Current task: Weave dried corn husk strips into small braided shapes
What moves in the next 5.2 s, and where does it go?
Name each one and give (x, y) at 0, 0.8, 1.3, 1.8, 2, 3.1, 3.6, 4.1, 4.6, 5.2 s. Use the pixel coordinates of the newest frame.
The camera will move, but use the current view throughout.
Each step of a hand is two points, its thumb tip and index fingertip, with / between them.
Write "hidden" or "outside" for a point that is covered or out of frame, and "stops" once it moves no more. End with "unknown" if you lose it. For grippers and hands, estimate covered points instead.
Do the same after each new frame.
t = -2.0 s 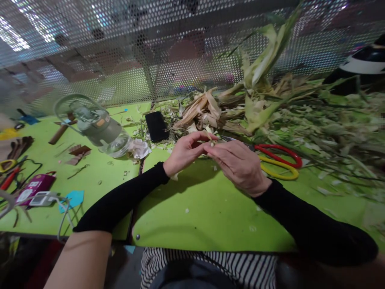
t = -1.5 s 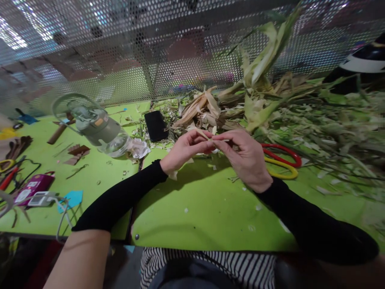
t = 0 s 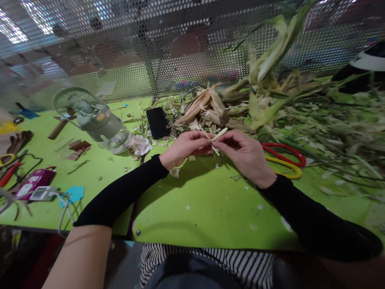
small woven corn husk strip piece: (212, 142) (211, 144) (210, 144) (211, 144) (211, 143) (213, 141) (213, 142) (214, 147) (213, 149) (214, 151)
left hand: (213, 141)/(211, 140) (212, 146)/(209, 144) (209, 144)/(210, 142) (208, 144)/(208, 143) (210, 144)/(211, 142) (218, 142)/(212, 142) (216, 150)/(216, 152) (216, 149)/(215, 151) (215, 149)/(215, 152) (215, 152)/(215, 154)
right hand: (212, 142)/(215, 143) (208, 144)/(214, 138) (208, 144)/(210, 142) (214, 145)/(213, 143) (214, 145)/(214, 147) (218, 141)/(214, 142) (214, 142)/(211, 143) (216, 147)/(214, 150) (217, 149)/(217, 154) (215, 149)/(217, 155)

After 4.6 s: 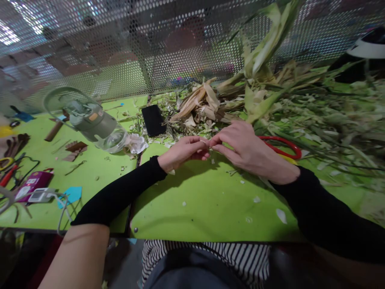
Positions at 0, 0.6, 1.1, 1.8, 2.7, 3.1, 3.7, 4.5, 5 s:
left hand: (210, 145)/(210, 147) (211, 148)/(210, 149) (216, 150)/(213, 152) (207, 144)/(212, 145) (206, 144)/(212, 144) (206, 145)/(214, 142) (208, 146)/(213, 144) (208, 143)/(212, 142) (207, 142)/(210, 140)
right hand: (212, 144)/(213, 149) (210, 144)/(213, 150) (213, 145)/(214, 150) (213, 141)/(215, 141) (213, 141)/(212, 145) (213, 137)/(216, 143) (213, 146)/(214, 150) (211, 141)/(211, 142) (213, 138)/(215, 139)

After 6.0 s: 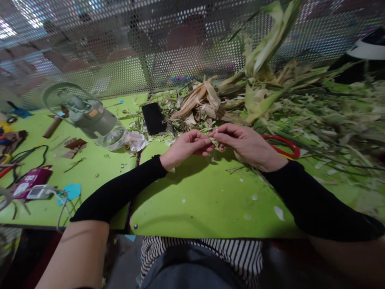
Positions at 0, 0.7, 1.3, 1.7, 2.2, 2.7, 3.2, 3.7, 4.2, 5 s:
small woven corn husk strip piece: (214, 140) (210, 140) (207, 131) (208, 135) (211, 135) (212, 134) (214, 133) (211, 141) (211, 136) (208, 143)
left hand: (211, 139)/(205, 141) (222, 144)/(210, 147) (214, 138)/(210, 137) (212, 134)/(205, 132) (212, 131)/(207, 133) (212, 132)/(208, 133) (215, 134)/(213, 130) (219, 142)/(208, 141) (213, 133)/(204, 137) (216, 132)/(201, 138)
right hand: (209, 138)/(210, 138) (208, 135)/(215, 131) (209, 138)/(211, 145) (211, 140)/(218, 149) (209, 133)/(214, 136) (209, 130)/(215, 133) (215, 127)/(219, 129) (212, 134)/(215, 137) (200, 142)/(207, 135) (206, 136)/(210, 139)

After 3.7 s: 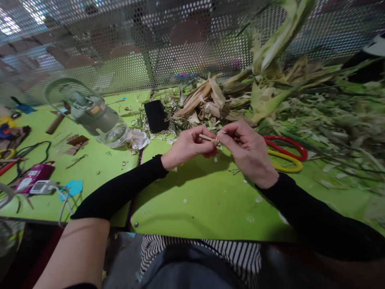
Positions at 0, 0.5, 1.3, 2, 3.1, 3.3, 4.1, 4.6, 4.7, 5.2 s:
small woven corn husk strip piece: (215, 140) (215, 136) (212, 143) (210, 141) (215, 134) (216, 135) (210, 139) (212, 131) (211, 134) (210, 135)
left hand: (224, 143)/(211, 140) (217, 132)/(207, 137) (221, 132)/(204, 138) (220, 133)/(205, 140) (212, 139)/(208, 142) (221, 139)/(214, 133) (209, 147)/(210, 143) (211, 132)/(210, 133) (212, 133)/(209, 136) (210, 130)/(203, 136)
right hand: (216, 134)/(219, 137) (203, 142)/(210, 135) (210, 136)/(213, 139) (207, 136)/(214, 141) (216, 129)/(216, 131) (213, 131)/(217, 135) (212, 138)/(226, 150) (211, 129)/(216, 140) (207, 134)/(215, 143) (206, 141)/(216, 150)

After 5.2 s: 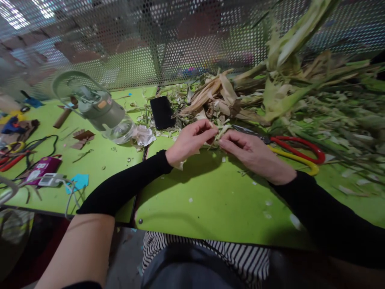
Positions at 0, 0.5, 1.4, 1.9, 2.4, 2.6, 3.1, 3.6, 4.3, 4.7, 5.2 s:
small woven corn husk strip piece: (220, 133) (221, 137) (221, 134) (223, 135) (225, 129) (225, 130) (220, 133) (216, 136) (228, 77) hidden hidden
left hand: (220, 128)/(212, 135) (234, 137)/(221, 138) (218, 133)/(214, 134) (218, 132)/(213, 135) (226, 137)/(220, 131) (223, 132)/(219, 131) (222, 137)/(218, 132) (214, 140)/(214, 133) (223, 83)/(222, 87) (235, 77)/(221, 87) (213, 75)/(211, 67)
right hand: (215, 140)/(225, 150) (220, 132)/(225, 134) (221, 132)/(226, 134) (225, 129)/(230, 133) (223, 127)/(232, 136) (223, 126)/(229, 136) (227, 126)/(228, 136) (218, 136)/(221, 139) (233, 83)/(250, 93) (231, 99)/(232, 106) (272, 70)/(270, 74)

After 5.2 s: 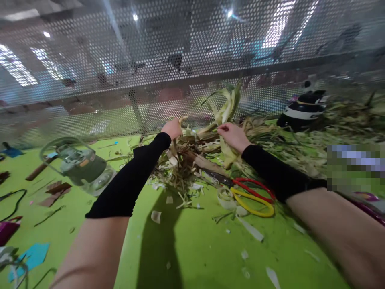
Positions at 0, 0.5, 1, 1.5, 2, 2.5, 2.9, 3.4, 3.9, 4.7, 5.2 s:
large green corn husk bunch: (227, 110) (228, 108) (225, 102) (216, 129) (200, 132) (201, 138) (208, 139) (210, 137) (197, 140) (206, 131) (219, 132)
left hand: (179, 131)/(178, 125) (196, 131)/(192, 130) (230, 121)/(216, 114) (222, 149)/(210, 139) (212, 154)/(198, 140) (193, 145)/(194, 145) (195, 147)/(194, 149) (189, 143)/(188, 142) (209, 158)/(205, 152) (206, 155)/(207, 144) (201, 158)/(207, 142)
right hand: (217, 130)/(216, 131) (226, 118)/(225, 118) (219, 132)/(218, 131) (211, 153)/(205, 149) (207, 158)/(198, 153) (208, 153)/(211, 148) (219, 146)/(218, 146) (227, 142)/(225, 145) (204, 158)/(198, 151) (200, 159)/(201, 147) (203, 156)/(196, 152)

